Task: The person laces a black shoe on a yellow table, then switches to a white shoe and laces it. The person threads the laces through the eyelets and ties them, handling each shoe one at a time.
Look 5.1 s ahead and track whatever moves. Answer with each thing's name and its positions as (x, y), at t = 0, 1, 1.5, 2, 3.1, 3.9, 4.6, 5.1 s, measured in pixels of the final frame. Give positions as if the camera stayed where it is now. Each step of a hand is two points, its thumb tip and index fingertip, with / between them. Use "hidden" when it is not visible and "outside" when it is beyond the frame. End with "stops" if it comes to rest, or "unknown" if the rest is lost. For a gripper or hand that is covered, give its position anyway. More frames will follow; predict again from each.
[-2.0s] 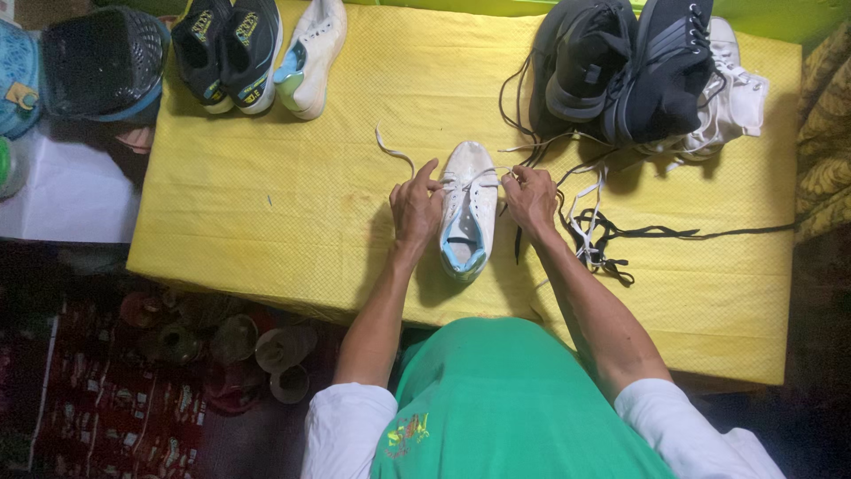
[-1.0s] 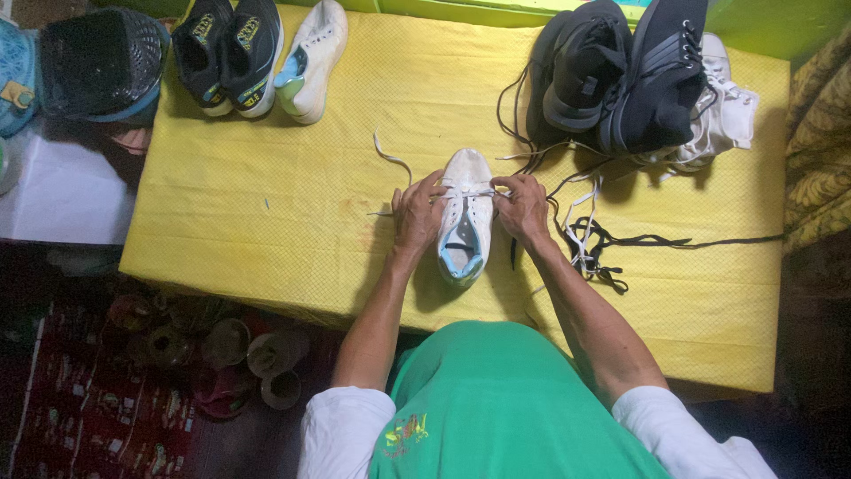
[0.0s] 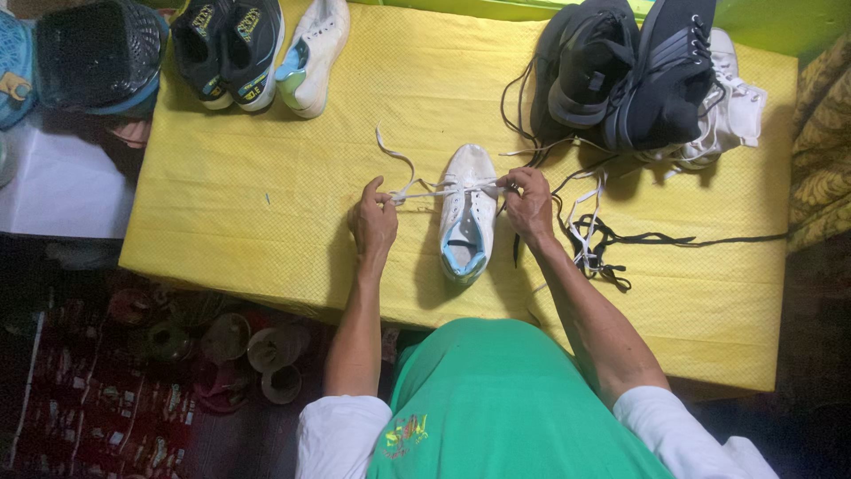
left hand: (389, 204)/(379, 180) (438, 193)/(433, 165) (425, 190)/(421, 164) (417, 191)/(415, 168) (450, 196)/(447, 167) (430, 192)/(415, 165) (441, 189)/(439, 166) (447, 190)/(450, 160)
right hand: (506, 191)/(498, 187) (502, 177)/(504, 164) (498, 180)/(494, 175) (499, 174)/(495, 170) (486, 190)/(482, 181) (489, 190)/(488, 189) (471, 210)/(476, 203) (468, 193)/(470, 185)

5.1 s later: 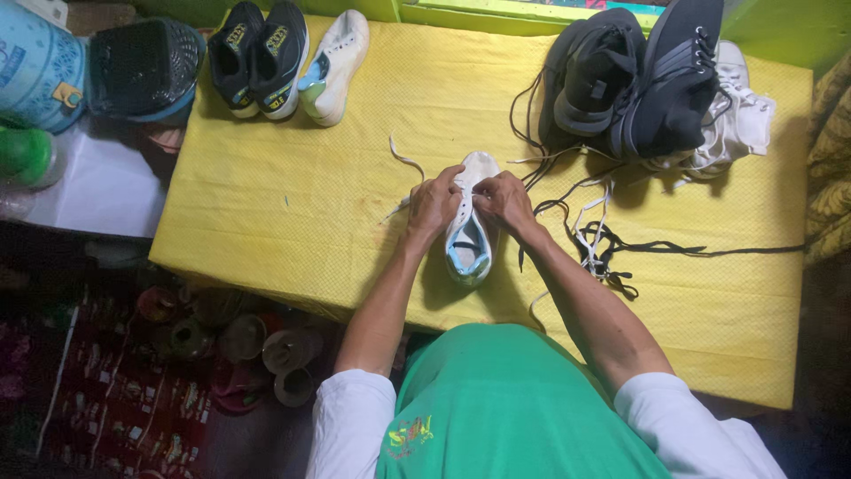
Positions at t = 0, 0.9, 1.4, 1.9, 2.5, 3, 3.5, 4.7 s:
white shoelace: (468, 192) (468, 192) (465, 194) (460, 197) (444, 204) (458, 193) (447, 189) (443, 177)
left hand: (456, 195)/(460, 166) (454, 201)/(454, 169) (450, 192)/(443, 158) (447, 208)/(440, 183) (414, 225)/(409, 220) (452, 197)/(451, 167) (426, 192)/(423, 173) (422, 153)/(411, 130)
right hand: (477, 199)/(479, 191) (481, 198)/(482, 190) (483, 197)/(483, 196) (477, 233)/(488, 206) (493, 225)/(494, 208) (492, 221)/(496, 212) (497, 222)/(500, 214) (449, 195)/(453, 188)

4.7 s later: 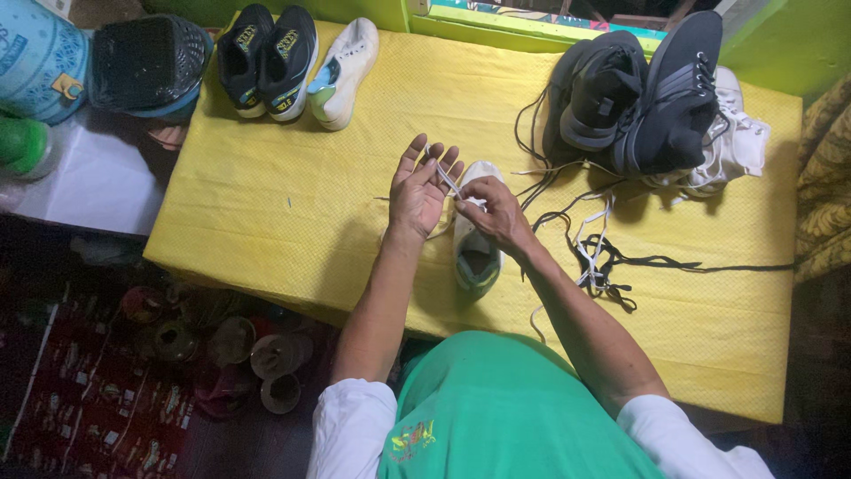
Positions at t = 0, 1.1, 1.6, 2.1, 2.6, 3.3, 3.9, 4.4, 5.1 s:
white shoelace: (452, 186) (459, 183) (478, 195) (483, 193) (487, 194) (486, 202) stops
left hand: (432, 162)/(422, 139) (418, 179)/(409, 163) (467, 196)/(464, 167) (471, 195)/(472, 185) (478, 191)/(485, 198) (475, 200)/(476, 198) (478, 213)/(476, 210) stops
right hand: (458, 204)/(462, 198) (504, 187)/(499, 178) (496, 190)/(492, 188) (501, 195)/(496, 181) (501, 191)/(500, 180) (502, 203)/(503, 192) (493, 232)/(492, 217) (500, 232)/(495, 217) (500, 229)/(495, 218)

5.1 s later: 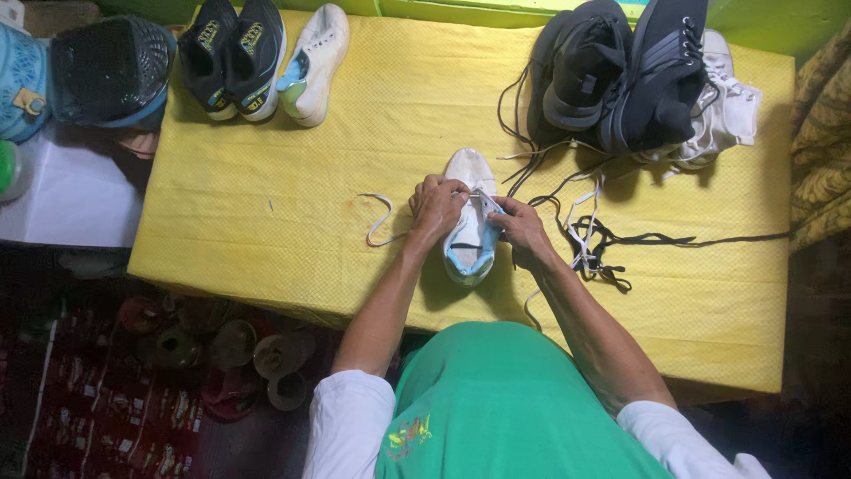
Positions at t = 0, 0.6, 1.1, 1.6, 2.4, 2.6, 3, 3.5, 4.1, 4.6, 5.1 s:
white sneaker with blue lining: (469, 218) (469, 218) (469, 218) (469, 218) (469, 218) (470, 218) (471, 218) (473, 213) (481, 201) (486, 203) (475, 215)
right hand: (489, 215)/(484, 204) (490, 214)/(485, 204) (490, 215)/(485, 204) (490, 215)/(486, 204) (489, 215)/(486, 203) (489, 214)/(486, 202) (488, 215)/(485, 203) (507, 202)/(493, 203) (503, 209)/(495, 200) (508, 211)/(498, 202) (497, 224)/(493, 213)

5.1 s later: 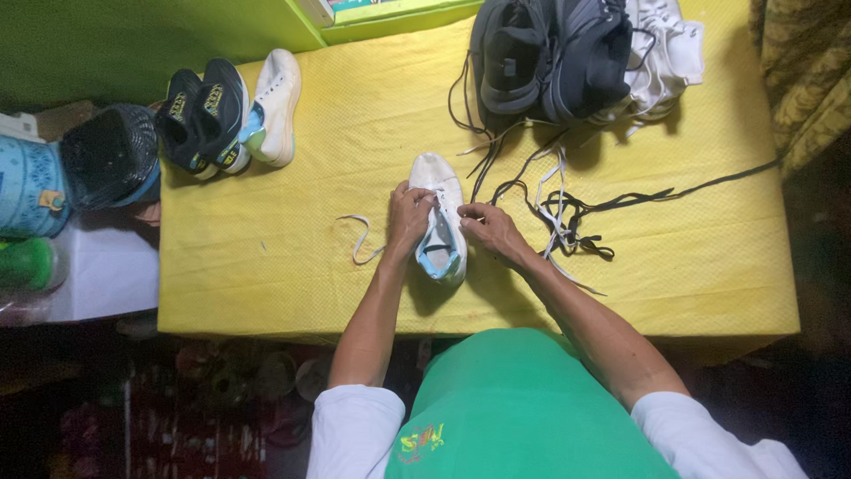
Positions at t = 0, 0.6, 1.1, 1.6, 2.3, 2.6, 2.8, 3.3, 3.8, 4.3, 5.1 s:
white sneaker with blue lining: (440, 220) (435, 229) (432, 227) (433, 226) (435, 230) (435, 231) (435, 230) (433, 231) (428, 231) (427, 229) (421, 228)
left hand: (433, 199)/(434, 201) (432, 210)/(431, 207) (426, 209)/(425, 205) (426, 208)/(426, 204) (429, 209)/(431, 206) (432, 208)/(432, 204) (434, 210)/(434, 205) (431, 210)/(432, 204) (407, 215)/(409, 206) (401, 223)/(400, 212) (399, 224)/(395, 212)
right hand: (464, 223)/(461, 212) (439, 231)/(446, 208) (448, 224)/(439, 208) (450, 225)/(442, 206) (450, 225)/(443, 208) (450, 205)/(441, 207) (441, 208)/(437, 202) (435, 204)/(443, 207) (470, 202)/(473, 206) (464, 200)/(466, 190) (475, 196)/(479, 196)

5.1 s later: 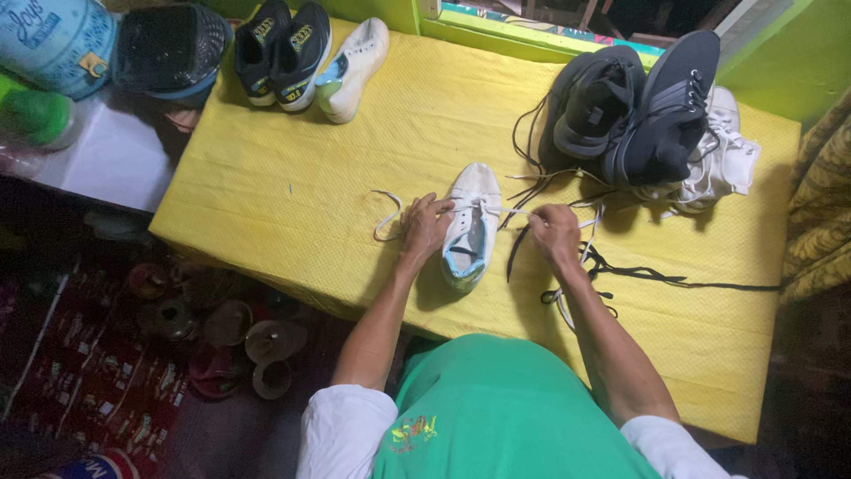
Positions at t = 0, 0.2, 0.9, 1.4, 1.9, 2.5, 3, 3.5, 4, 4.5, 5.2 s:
white shoelace: (492, 209) (500, 211) (482, 209) (480, 207) (490, 213) (479, 204) (487, 213) (486, 210) (494, 206) (514, 202) (527, 202)
left hand: (452, 216)/(451, 205) (451, 214)/(450, 204) (459, 217)/(458, 207) (456, 214)/(456, 206) (449, 216)/(447, 201) (452, 212)/(448, 189) (447, 213)/(439, 190) (443, 210)/(432, 184) (432, 206)/(426, 189) (456, 211)/(452, 196) (480, 240)/(466, 200)
right hand: (533, 218)/(534, 219) (555, 226)/(558, 223) (495, 218)/(498, 217) (490, 216)/(494, 212) (530, 225)/(533, 225) (489, 214)/(493, 209) (519, 236)/(523, 237) (531, 227)/(531, 223) (580, 198)/(574, 192) (619, 184)/(606, 159) (614, 137)/(603, 118)

